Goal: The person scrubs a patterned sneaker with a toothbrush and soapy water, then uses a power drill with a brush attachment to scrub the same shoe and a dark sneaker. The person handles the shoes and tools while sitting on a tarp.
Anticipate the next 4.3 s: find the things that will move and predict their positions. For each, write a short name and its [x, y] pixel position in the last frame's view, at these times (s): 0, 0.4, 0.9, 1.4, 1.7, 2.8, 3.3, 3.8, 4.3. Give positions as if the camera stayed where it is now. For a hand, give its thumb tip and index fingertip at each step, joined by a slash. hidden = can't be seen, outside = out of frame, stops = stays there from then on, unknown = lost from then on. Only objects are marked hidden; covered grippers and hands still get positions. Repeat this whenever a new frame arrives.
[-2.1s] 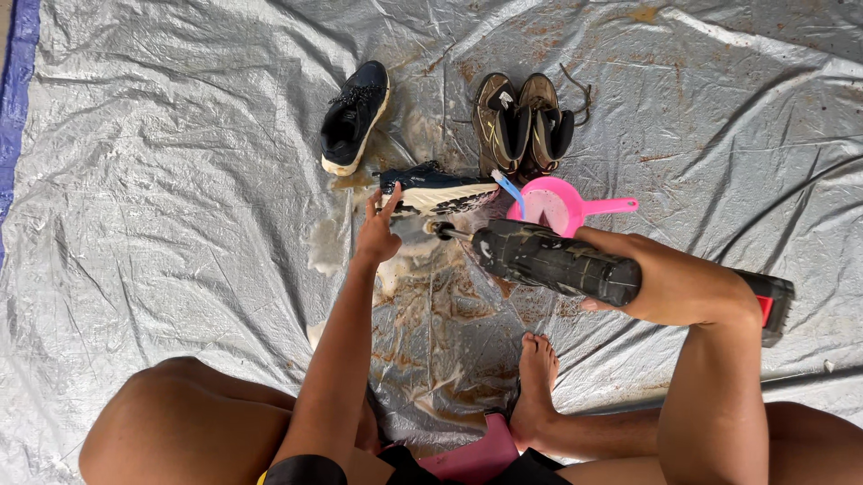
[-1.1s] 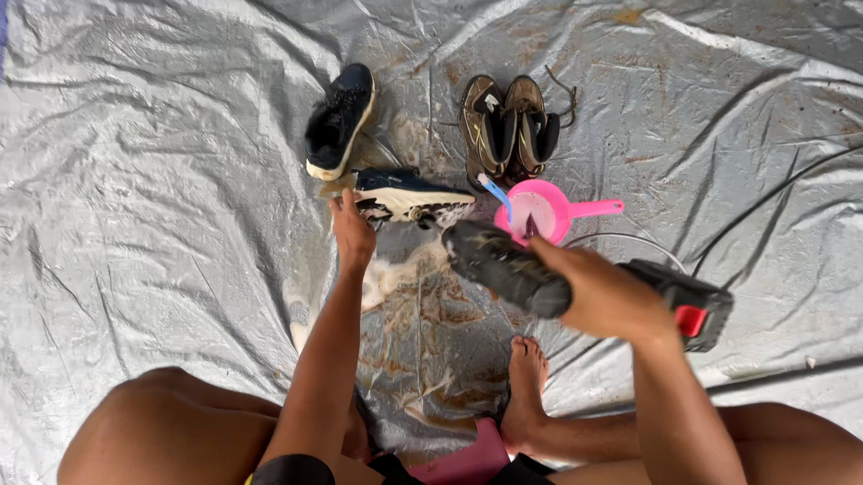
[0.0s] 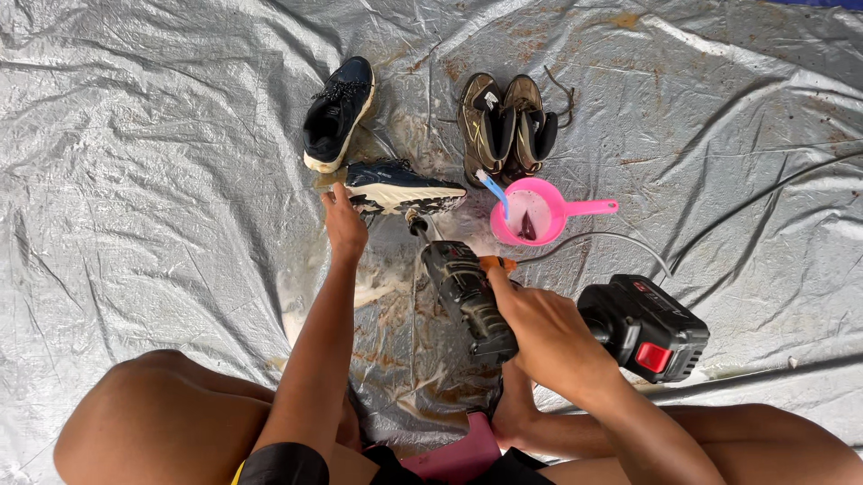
navy sneaker with cream sole: [401, 189] [404, 186] [406, 175] [406, 177] [404, 178] [403, 179] [402, 178] [403, 178] [393, 213]
black cordless drill-style washer gun: [492, 306] [482, 291] [494, 266] [488, 276] [494, 273] [547, 274] [551, 269] [521, 288] [540, 292]
left hand: [360, 211]/[346, 197] [395, 205]/[353, 191] [392, 189]/[356, 175] [383, 205]/[356, 183] [384, 210]/[356, 183] [391, 210]/[355, 184] [364, 180]/[352, 181] [374, 190]/[353, 175] [360, 214]/[337, 195]
right hand: [530, 338]/[493, 286] [515, 324]/[482, 256] [518, 303]/[502, 265] [523, 318]/[504, 276] [529, 309]/[508, 272] [589, 301]/[561, 275] [587, 301]/[556, 268] [559, 309]/[511, 279] [569, 318]/[542, 276]

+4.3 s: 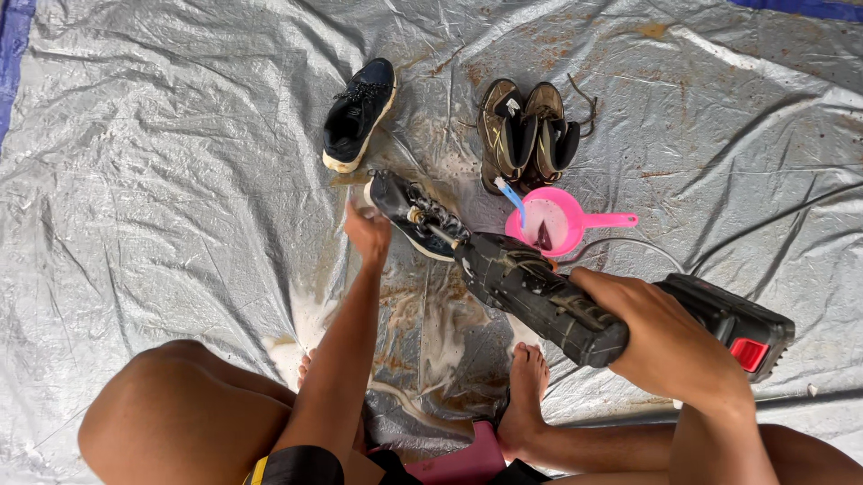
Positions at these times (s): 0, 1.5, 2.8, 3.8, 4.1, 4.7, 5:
navy sneaker with cream sole: [409, 216] [417, 185] [421, 197] [422, 194] [425, 195] [423, 196] [417, 190]
black cordless drill-style washer gun: [560, 304] [569, 288] [594, 294] [599, 294] [574, 311] [576, 285] [577, 262]
left hand: [376, 214]/[354, 195] [405, 223]/[384, 182] [363, 219]/[367, 187] [363, 223]/[367, 189] [368, 220]/[368, 188] [391, 229]/[371, 186] [405, 231]/[372, 220]
right hand: [588, 332]/[562, 288] [611, 317]/[577, 278] [663, 336]/[607, 268] [669, 337]/[617, 269] [627, 335]/[575, 288] [635, 320]/[590, 263] [626, 302]/[591, 257]

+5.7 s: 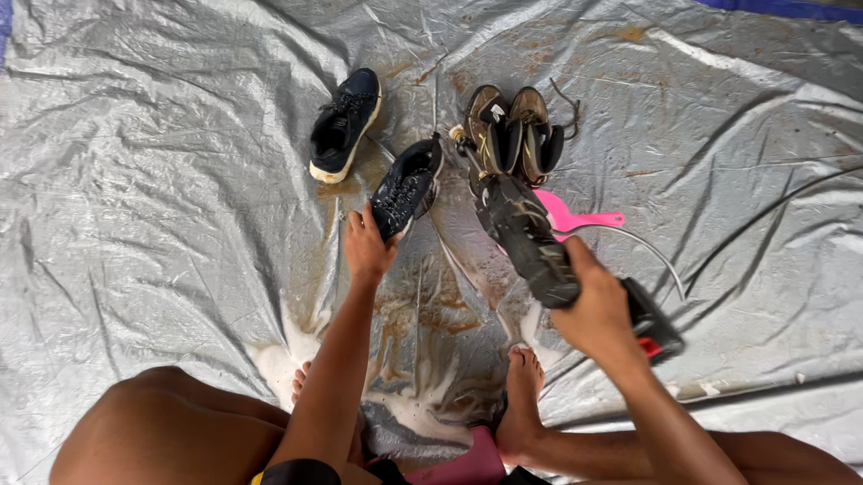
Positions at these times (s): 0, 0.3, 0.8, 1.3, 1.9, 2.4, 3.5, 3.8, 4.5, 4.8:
navy sneaker with cream sole: [407, 187] [410, 187] [410, 185] [411, 185] [414, 183] [408, 185] [315, 238] [284, 240] stops
black cordless drill-style washer gun: [534, 247] [488, 278] [494, 298] [491, 290] [495, 287] [482, 300] [497, 276] stops
left hand: [402, 238]/[367, 202] [407, 237]/[371, 204] [407, 238]/[372, 207] [407, 239]/[372, 210] [409, 236]/[373, 209] [414, 222]/[404, 184] [335, 242]/[327, 221] [293, 248]/[284, 220] [333, 215]/[321, 189] [350, 207]/[347, 148]
right hand: [559, 302]/[554, 249] [504, 327]/[505, 287] [504, 329]/[512, 306] [514, 316]/[505, 292] [492, 280]/[511, 286] [447, 266]/[468, 241] [315, 267]/[328, 232] [288, 272]/[288, 240] [337, 191]/[342, 141] [358, 192]/[372, 174]

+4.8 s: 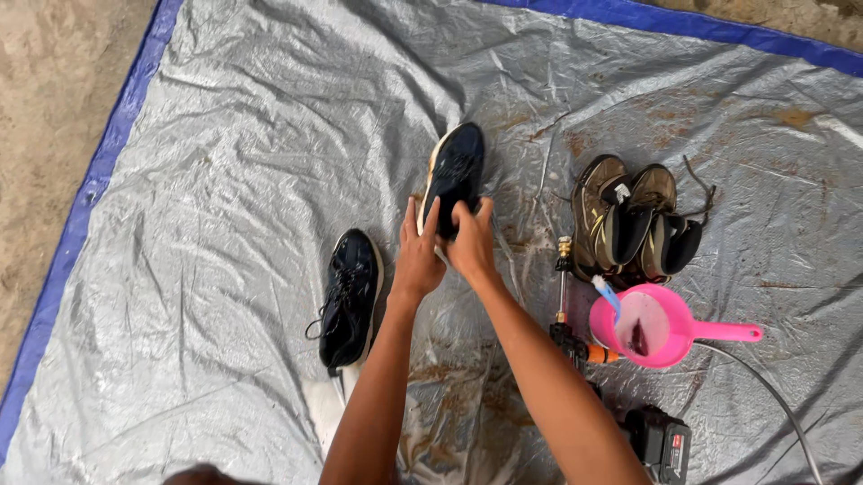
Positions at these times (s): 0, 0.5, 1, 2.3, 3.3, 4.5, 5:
navy sneaker with cream sole: [452, 179] [466, 251] [485, 277] [497, 306] stops
left hand: [427, 257]/[436, 196] [472, 278]/[457, 238] [483, 298]/[475, 265] [493, 295]/[489, 289] [497, 306]/[493, 287] [500, 300]/[496, 294] [502, 299]/[498, 291]
right hand: [436, 238]/[456, 222] [460, 288]/[478, 302] [495, 308]/[505, 324] [507, 301]/[503, 293] [502, 288]/[491, 268] [507, 310]/[505, 293] [500, 295]/[528, 307]

